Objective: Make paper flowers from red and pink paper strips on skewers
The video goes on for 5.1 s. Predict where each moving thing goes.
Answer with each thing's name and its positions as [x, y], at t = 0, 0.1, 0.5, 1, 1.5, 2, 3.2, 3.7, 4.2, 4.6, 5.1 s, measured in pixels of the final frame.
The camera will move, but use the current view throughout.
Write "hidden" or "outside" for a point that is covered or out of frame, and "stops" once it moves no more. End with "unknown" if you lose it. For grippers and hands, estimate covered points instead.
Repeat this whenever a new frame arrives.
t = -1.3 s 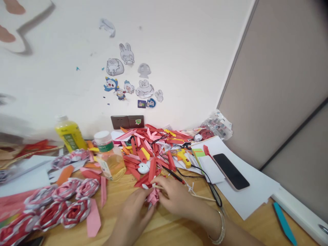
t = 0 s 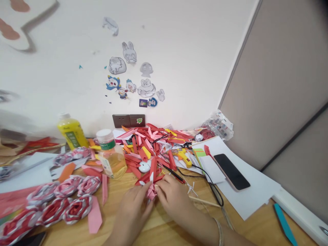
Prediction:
wooden skewer: [192, 198] [192, 198] [197, 207] [198, 205] [200, 208] hidden [195, 206] [197, 208] [197, 207] [196, 204] [195, 202]

